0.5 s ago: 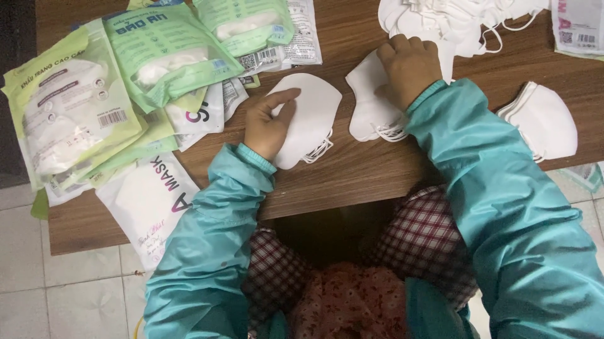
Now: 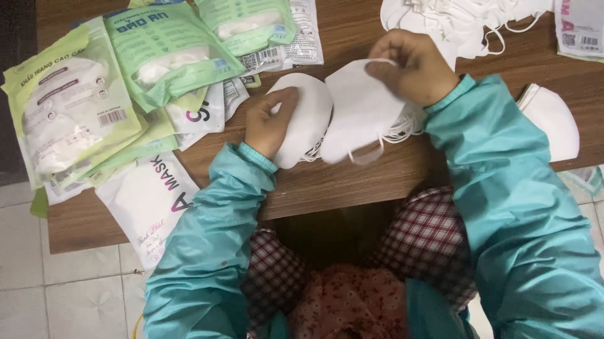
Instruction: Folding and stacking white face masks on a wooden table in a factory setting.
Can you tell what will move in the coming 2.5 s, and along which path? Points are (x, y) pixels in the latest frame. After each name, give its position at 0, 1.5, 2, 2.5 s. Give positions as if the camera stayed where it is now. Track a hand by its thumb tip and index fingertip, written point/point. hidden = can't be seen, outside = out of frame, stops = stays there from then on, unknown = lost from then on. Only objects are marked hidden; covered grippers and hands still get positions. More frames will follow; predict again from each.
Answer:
white folded face mask: (362, 109) (314, 120) (305, 116) hidden
white folded face mask: hidden (380, 91) (382, 55) (339, 118)
left hand: (295, 100)/(296, 94) (289, 101)/(291, 103) (282, 98)/(283, 99) (297, 104)/(300, 106)
right hand: (369, 69)/(372, 64) (379, 91)/(379, 46) (410, 20)/(412, 13) (346, 88)/(345, 85)

